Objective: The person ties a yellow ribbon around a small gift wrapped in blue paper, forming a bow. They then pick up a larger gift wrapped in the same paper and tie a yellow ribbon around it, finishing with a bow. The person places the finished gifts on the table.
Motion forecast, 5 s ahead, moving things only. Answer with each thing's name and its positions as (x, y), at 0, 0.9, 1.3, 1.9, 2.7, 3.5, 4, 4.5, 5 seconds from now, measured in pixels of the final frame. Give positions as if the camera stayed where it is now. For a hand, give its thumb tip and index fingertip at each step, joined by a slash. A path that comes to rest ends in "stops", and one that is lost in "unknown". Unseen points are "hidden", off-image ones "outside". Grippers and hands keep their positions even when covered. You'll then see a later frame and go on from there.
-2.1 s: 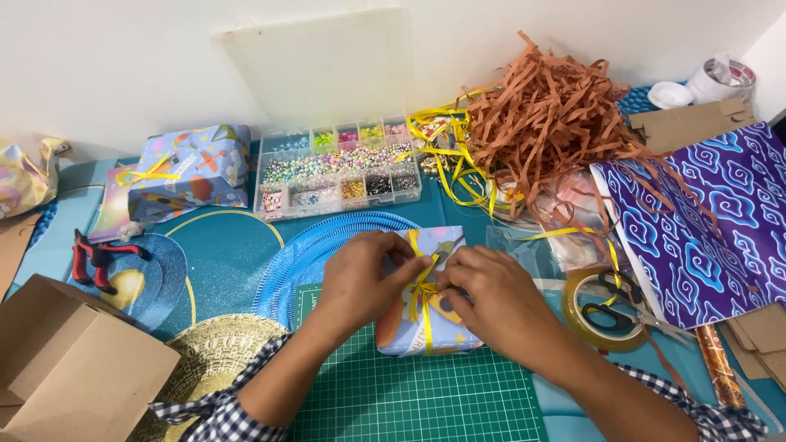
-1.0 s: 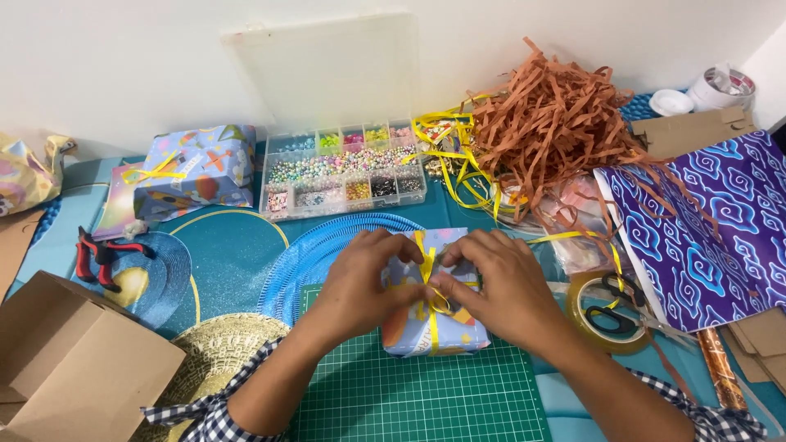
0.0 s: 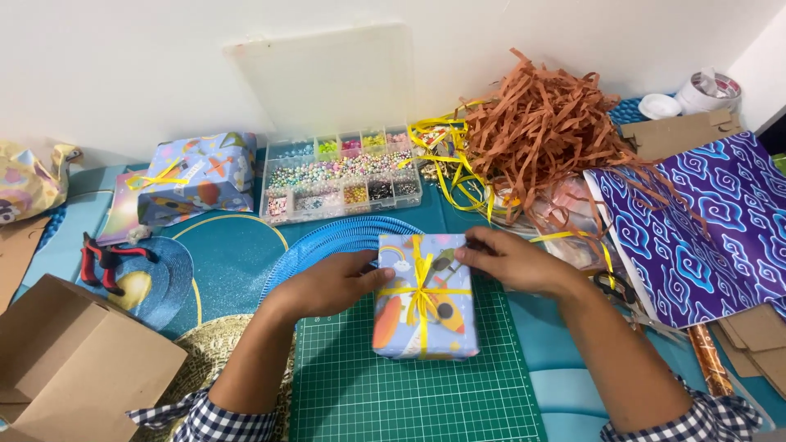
small blue gift box with yellow ribbon bow: (425, 296) (398, 293) (425, 218) (425, 218) (423, 208) (426, 186) (423, 190) (419, 195) (408, 203)
left hand: (392, 268)/(389, 259) (387, 269)/(376, 185) (368, 214)/(373, 188) (370, 224)/(379, 193) (384, 239)/(381, 209) (387, 233)/(384, 227) (384, 232)/(381, 235) (389, 234)/(383, 230) (382, 234)/(379, 237)
right hand: (456, 255)/(455, 251) (443, 308)/(424, 248) (461, 248)/(456, 203) (457, 240)/(458, 198) (456, 235)/(457, 195) (462, 211)/(439, 206) (459, 215)/(432, 211) (458, 216)/(428, 217) (448, 224)/(418, 229)

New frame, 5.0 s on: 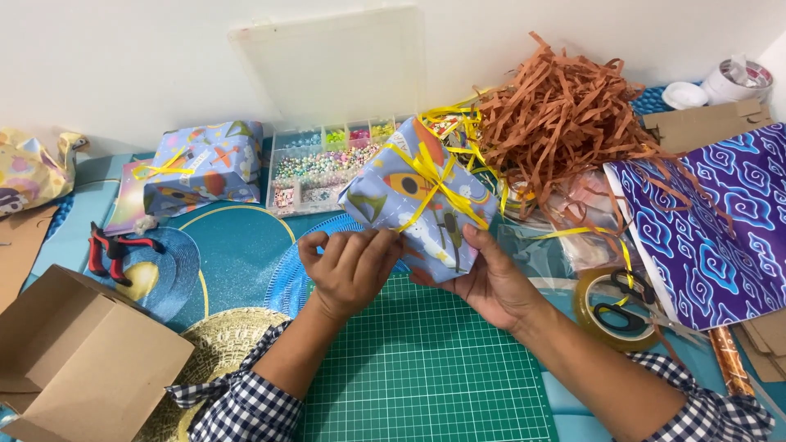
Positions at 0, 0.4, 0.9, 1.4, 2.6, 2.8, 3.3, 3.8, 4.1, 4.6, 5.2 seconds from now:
small blue gift box with yellow ribbon bow: (420, 198) (442, 182) (448, 178) (451, 179) (430, 250) (431, 255) (421, 282) (425, 276) (425, 276) (424, 276) (423, 229)
left hand: (393, 230)/(390, 233) (412, 242)/(414, 226) (396, 221)/(408, 219) (410, 233)/(410, 222) (388, 225)/(382, 193) (387, 227)/(387, 213) (402, 244)/(405, 254) (394, 220)/(413, 222) (390, 232)/(395, 243) (396, 242)/(392, 222) (309, 166)/(338, 170)
right hand: (463, 221)/(430, 225) (483, 205)/(448, 201) (499, 205)/(464, 195) (488, 219)/(475, 191) (470, 237)/(467, 186) (471, 232)/(464, 188) (453, 246)/(442, 205) (459, 238)/(447, 203) (460, 235)/(447, 206) (455, 235)/(445, 208) (479, 209)/(467, 192)

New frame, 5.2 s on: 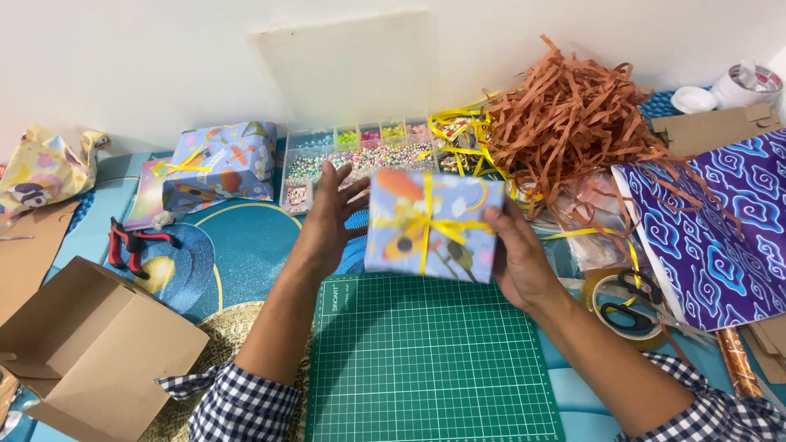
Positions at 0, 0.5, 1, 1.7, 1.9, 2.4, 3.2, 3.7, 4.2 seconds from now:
small blue gift box with yellow ribbon bow: (432, 226) (434, 188) (395, 172) (449, 266) (439, 266) (434, 263) (446, 313) stops
larger blue airplane-print gift with flared ends: (221, 166) (221, 166) (221, 166) (221, 165) (220, 165) (200, 163) (355, 237) (435, 224) (465, 224)
small crumpled wad of clear tape: (163, 220) (163, 220) (163, 220) hidden hidden hidden hidden (293, 196) (275, 176)
left hand: (325, 162)/(350, 168) (388, 211)/(390, 196) (349, 194)/(349, 194) (173, 197)/(118, 190) (171, 198)/(154, 194) (123, 143)/(136, 138) (245, 170)/(278, 158) (341, 212)/(314, 164) (295, 179)/(301, 167)
right hand: (488, 206)/(476, 191) (494, 202)/(485, 174) (446, 223)/(455, 181) (489, 253)/(495, 246) (463, 250)/(470, 241) (468, 230)/(482, 197) (416, 270)/(385, 217) (497, 258)/(471, 206) (526, 247)/(497, 206)

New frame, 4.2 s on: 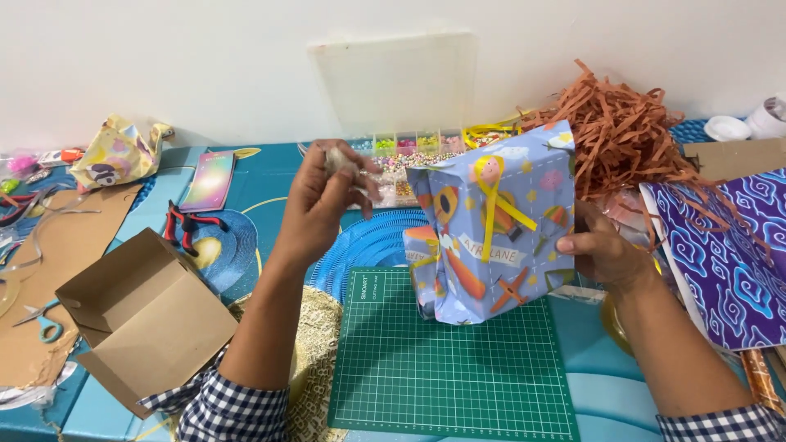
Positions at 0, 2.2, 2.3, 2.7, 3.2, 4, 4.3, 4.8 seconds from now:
larger blue airplane-print gift with flared ends: (495, 225) (469, 230) (464, 231) (473, 220) (472, 220) (470, 251) (465, 260) (501, 141)
right hand: (553, 249)/(527, 210) (515, 254)/(490, 209) (515, 254)/(488, 215) (517, 239)/(496, 213) (514, 252)/(497, 209) (516, 279)/(492, 221) (511, 286)/(495, 229) (472, 255)/(546, 202)

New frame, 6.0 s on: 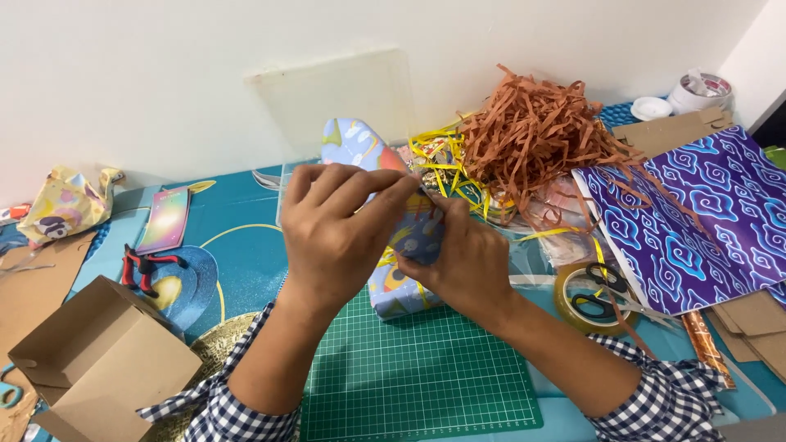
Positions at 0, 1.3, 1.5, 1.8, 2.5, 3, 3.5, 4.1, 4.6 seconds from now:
larger blue airplane-print gift with flared ends: (383, 184) (403, 220) (398, 230) (415, 202) (420, 191) (380, 224) (319, 210) (296, 233) (289, 220)
left hand: (402, 179)/(415, 178) (322, 190)/(316, 165) (313, 191)/(313, 183) (312, 209)/(316, 188) (370, 269)/(368, 265) (370, 263)/(374, 243) (308, 234)/(312, 244) (280, 290)/(286, 246) (278, 280)/(286, 242)
right hand: (394, 254)/(439, 201) (448, 229)/(423, 193) (443, 244)/(420, 203) (459, 213)/(434, 186) (453, 197)/(440, 187) (422, 238)/(422, 209) (402, 257)/(394, 250) (387, 291)/(389, 291) (397, 275)/(388, 277)

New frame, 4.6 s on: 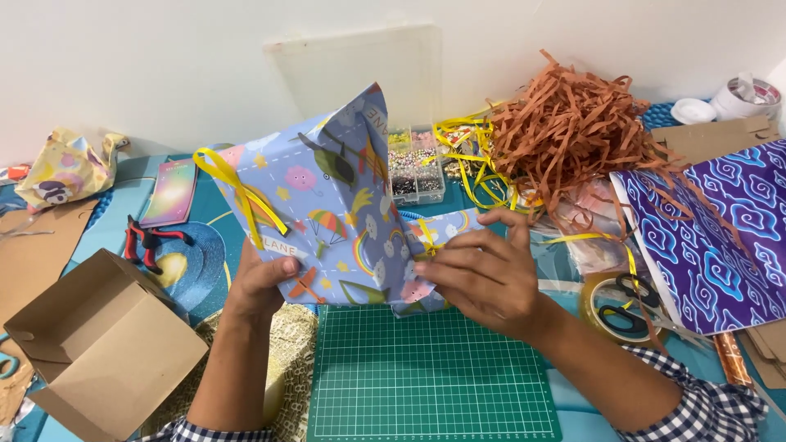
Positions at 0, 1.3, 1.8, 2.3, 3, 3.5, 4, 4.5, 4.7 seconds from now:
larger blue airplane-print gift with flared ends: (314, 206) (319, 205) (331, 203) (334, 201) (329, 201) (320, 185) (252, 168) (197, 183) (197, 180)
left hand: (298, 271)/(307, 229) (306, 244)/(313, 219) (314, 231)/(321, 229) (317, 218)/(327, 233) (323, 225)/(323, 240) (345, 229)/(320, 212) (279, 206)/(269, 203) (217, 189)/(215, 205) (218, 179)/(210, 210)
right hand: (428, 275)/(420, 277) (410, 275)/(407, 280) (415, 269)/(417, 280) (420, 255)/(422, 239) (415, 258)/(418, 240) (369, 224)/(388, 159) (402, 224)/(419, 163) (461, 249)/(460, 211) (468, 246)/(465, 212)

